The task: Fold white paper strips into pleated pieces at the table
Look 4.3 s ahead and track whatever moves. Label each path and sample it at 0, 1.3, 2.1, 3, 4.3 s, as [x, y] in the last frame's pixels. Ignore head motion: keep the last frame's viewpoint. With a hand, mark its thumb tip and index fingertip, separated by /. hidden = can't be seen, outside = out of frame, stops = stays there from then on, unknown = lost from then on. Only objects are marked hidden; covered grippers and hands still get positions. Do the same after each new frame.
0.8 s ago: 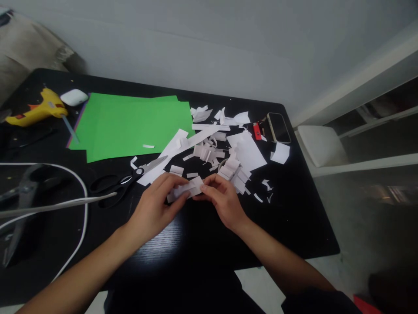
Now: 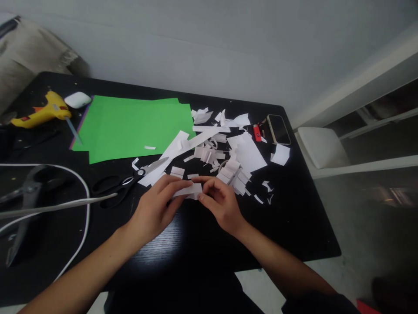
creased white paper strip: [189, 190] [195, 188] [194, 191] [197, 191] [172, 188]
left hand: [182, 194]/[191, 184] [182, 193]/[187, 185] [182, 195]/[191, 187] [189, 201]/[197, 188] [174, 183]/[167, 168]
right hand: [198, 195]/[205, 198] [198, 190]/[214, 160] [196, 192]/[208, 166] [199, 189]/[209, 169] [216, 178]/[210, 167]

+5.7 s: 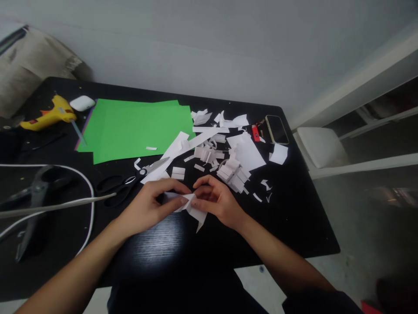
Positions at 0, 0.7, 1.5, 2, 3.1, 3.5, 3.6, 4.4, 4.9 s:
creased white paper strip: [188, 202] [188, 196] [185, 194] [184, 195] [188, 198] [183, 185] [184, 184] [187, 192] [189, 194]
left hand: [186, 197]/[189, 194] [185, 195]/[186, 189] [183, 200]/[190, 193] [184, 201]/[190, 189] [183, 187]/[184, 188] [175, 175]/[175, 167] [178, 176]/[180, 168] [178, 184]/[170, 174] [184, 196]/[183, 195]
right hand: [191, 204]/[195, 188] [188, 208]/[190, 194] [192, 203]/[191, 190] [193, 199]/[193, 188] [196, 197]/[193, 198] [195, 192]/[197, 200] [195, 191]/[196, 198] [189, 201]/[191, 191] [191, 201]/[189, 190]

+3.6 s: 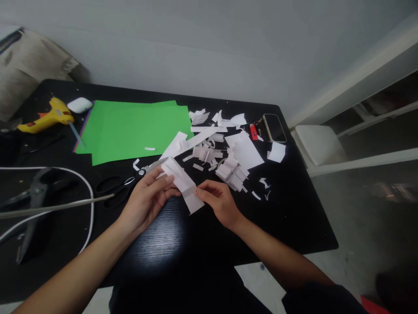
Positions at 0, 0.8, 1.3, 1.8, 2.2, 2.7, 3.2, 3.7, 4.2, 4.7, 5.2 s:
creased white paper strip: [182, 183] [186, 191] [188, 194] [190, 195] [192, 193] [193, 193] [193, 193] [199, 191] [188, 197] [188, 211] [187, 202]
left hand: [176, 176]/[178, 168] [177, 183]/[169, 173] [182, 195]/[182, 194] [184, 198]/[186, 197] [183, 197]/[188, 196] [184, 197]/[189, 198] [181, 199]/[190, 198] [185, 193]/[178, 180] [190, 192]/[185, 194] [189, 208]/[192, 208] [187, 196]/[187, 189]
right hand: [193, 190]/[195, 197] [188, 200]/[190, 190] [190, 201]/[188, 190] [189, 200]/[188, 190] [189, 198]/[190, 188] [188, 199]/[190, 188] [189, 195]/[191, 187] [193, 189]/[196, 182] [192, 202]/[194, 173] [196, 200]/[191, 191] [191, 206]/[188, 199]

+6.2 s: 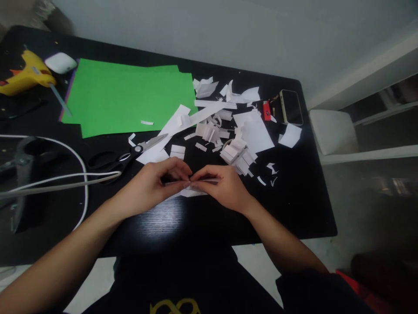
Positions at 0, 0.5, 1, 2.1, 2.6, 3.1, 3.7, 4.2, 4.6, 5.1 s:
creased white paper strip: [189, 188] [190, 186] [191, 182] [192, 180] [189, 164] [189, 168] stops
left hand: [191, 184]/[191, 178] [192, 186]/[192, 178] [191, 182]/[189, 169] [190, 183]/[190, 172] [186, 165]/[179, 160] [187, 168]/[180, 162] stops
right hand: [191, 184]/[189, 181] [191, 184]/[189, 181] [196, 180]/[192, 169] [192, 179]/[193, 173] [197, 172]/[218, 153] [193, 175]/[190, 168] [196, 173]/[188, 171] [199, 173]/[189, 174] [201, 175]/[188, 173] [197, 175]/[189, 172]

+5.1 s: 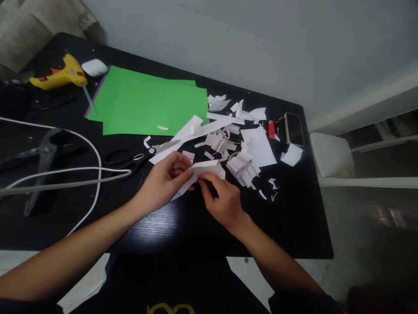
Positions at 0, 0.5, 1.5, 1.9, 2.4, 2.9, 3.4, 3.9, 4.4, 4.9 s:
creased white paper strip: [196, 173] [196, 175] [194, 171] [198, 169] [203, 174] [198, 197] [196, 195] [196, 195] [196, 195] [195, 189]
left hand: [198, 172]/[191, 167] [199, 176]/[191, 167] [195, 170]/[187, 162] [200, 173]/[188, 165] [197, 176]/[192, 157] [183, 192]/[198, 189] [190, 190]/[193, 193] [193, 191]/[194, 193] [196, 190]/[194, 191] [197, 186]/[195, 177]
right hand: [204, 182]/[197, 177] [206, 181]/[195, 175] [204, 184]/[193, 176] [199, 177]/[201, 175] [208, 169]/[207, 170] [199, 190]/[196, 190] [199, 191]/[196, 185] [199, 193]/[196, 183] [199, 193]/[196, 184] [198, 190]/[198, 181]

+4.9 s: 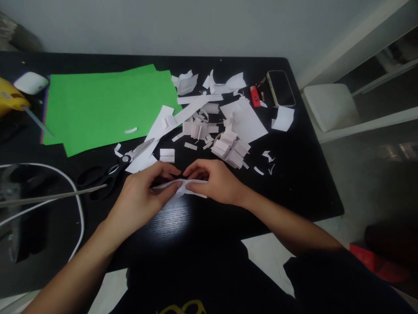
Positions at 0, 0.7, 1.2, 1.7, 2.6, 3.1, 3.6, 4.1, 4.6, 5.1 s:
creased white paper strip: [182, 187] [177, 177] [176, 175] [177, 175] [177, 176] [177, 177] [185, 176] [185, 180] [184, 181] [187, 189]
left hand: [183, 183]/[179, 174] [180, 172]/[173, 167] [178, 172]/[173, 167] [179, 172]/[174, 167] [178, 171]/[171, 165] [179, 171]/[171, 165] [182, 172]/[176, 163] [182, 173]/[173, 165] [179, 172]/[176, 166] [180, 172]/[177, 165]
right hand: [186, 187]/[184, 177] [177, 180]/[184, 171] [179, 178]/[184, 170] [179, 177]/[183, 170] [178, 178]/[182, 170] [177, 176]/[181, 176] [180, 169]/[185, 171] [178, 174]/[184, 168] [185, 172]/[182, 161] [187, 174]/[181, 163]

